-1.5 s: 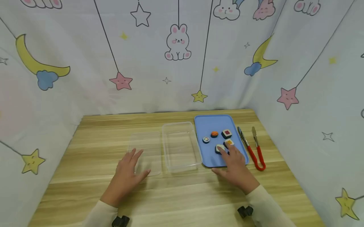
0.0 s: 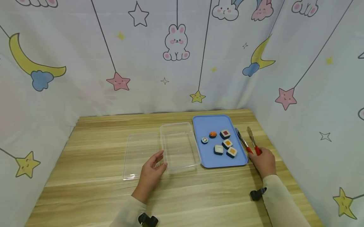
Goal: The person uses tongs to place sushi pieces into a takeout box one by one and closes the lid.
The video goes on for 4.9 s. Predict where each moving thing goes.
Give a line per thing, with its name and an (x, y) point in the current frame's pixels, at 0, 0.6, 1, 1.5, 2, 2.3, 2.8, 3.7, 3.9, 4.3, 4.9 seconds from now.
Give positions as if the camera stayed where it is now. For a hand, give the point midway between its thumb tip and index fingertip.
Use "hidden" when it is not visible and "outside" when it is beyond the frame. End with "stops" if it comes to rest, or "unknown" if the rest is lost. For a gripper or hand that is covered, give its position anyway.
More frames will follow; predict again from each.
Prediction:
red-handled metal tongs: (251, 147) (240, 145) (235, 143) (233, 142) (233, 142) (232, 139) (213, 130) (187, 135) (187, 135) (188, 136) (226, 129)
orange roe sushi: (213, 134) (213, 134) (213, 134) (213, 134) (213, 135) (211, 130) (188, 124) (168, 137) stops
right hand: (248, 151) (241, 149) (236, 146) (236, 144) (235, 144) (234, 141) (215, 133) (190, 137) (190, 137) (191, 137) (227, 132)

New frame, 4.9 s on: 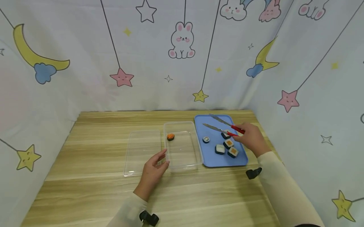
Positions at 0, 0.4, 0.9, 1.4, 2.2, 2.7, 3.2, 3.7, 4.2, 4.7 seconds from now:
red-handled metal tongs: (229, 129) (247, 143) (246, 143) (246, 142) (223, 129) (202, 134) (198, 136) (198, 134) (223, 127) (227, 144)
square sushi with red center: (226, 134) (226, 134) (227, 134) (226, 132) (200, 120) (181, 133) (179, 136) stops
right hand: (229, 132) (247, 146) (246, 146) (246, 145) (225, 132) (204, 137) (200, 139) (199, 137) (223, 131) (228, 146)

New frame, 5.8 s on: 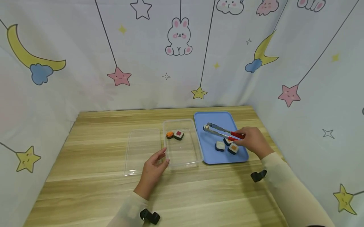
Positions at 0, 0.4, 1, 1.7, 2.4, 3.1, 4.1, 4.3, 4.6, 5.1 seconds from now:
red-handled metal tongs: (229, 135) (220, 128) (194, 139) (191, 140) (220, 132) (249, 147) (235, 133) (219, 133) (204, 138) (199, 142)
small round sushi roll: (206, 127) (194, 121) (172, 141) stops
square sushi with orange center: (228, 141) (228, 141) (228, 141) (228, 141) (228, 141) (229, 140) (213, 126) (196, 130) (183, 138) (181, 144)
right hand: (230, 138) (222, 132) (197, 140) (194, 141) (222, 135) (249, 149) (237, 136) (221, 136) (207, 140) (202, 144)

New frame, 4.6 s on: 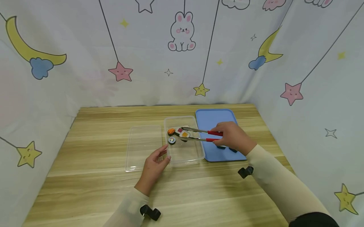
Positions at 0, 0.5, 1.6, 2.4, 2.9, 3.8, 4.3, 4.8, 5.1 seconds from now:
red-handled metal tongs: (206, 136) (201, 139) (223, 129) (257, 155) (257, 153) (209, 137) (196, 144) (195, 144) (200, 139)
square sushi with orange center: (233, 149) (233, 149) (233, 149) (236, 146) (236, 143) (186, 135) (175, 146) stops
right hand: (208, 138) (204, 141) (225, 132) (258, 159) (258, 156) (211, 139) (198, 144) (197, 145) (203, 140)

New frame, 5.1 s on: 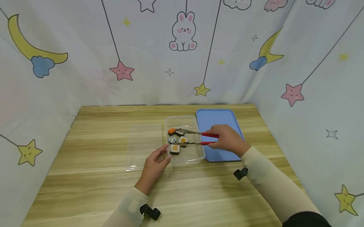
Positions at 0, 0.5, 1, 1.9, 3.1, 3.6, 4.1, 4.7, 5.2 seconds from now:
red-handled metal tongs: (201, 139) (235, 140) (245, 153) (243, 141) (207, 144) (206, 142) (246, 134) (255, 139) (254, 140)
square sushi with pale center: (222, 144) (222, 144) (222, 144) (219, 130) (185, 151) stops
right hand: (203, 140) (236, 143) (247, 155) (245, 143) (209, 146) (210, 142) (244, 136) (252, 143) (252, 144)

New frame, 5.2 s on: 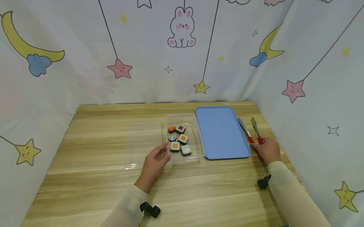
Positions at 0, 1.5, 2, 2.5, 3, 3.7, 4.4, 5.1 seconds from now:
clear plastic lid: (144, 145) (145, 145) (145, 145) (139, 142) (144, 132) (158, 124) (168, 120) (174, 124)
left hand: (167, 148) (131, 140) (128, 140) (120, 136) (123, 128) (138, 119) (147, 116) (154, 117)
right hand: (252, 141) (144, 146) (145, 145) (142, 139) (159, 126) (175, 121) (184, 116) (190, 116)

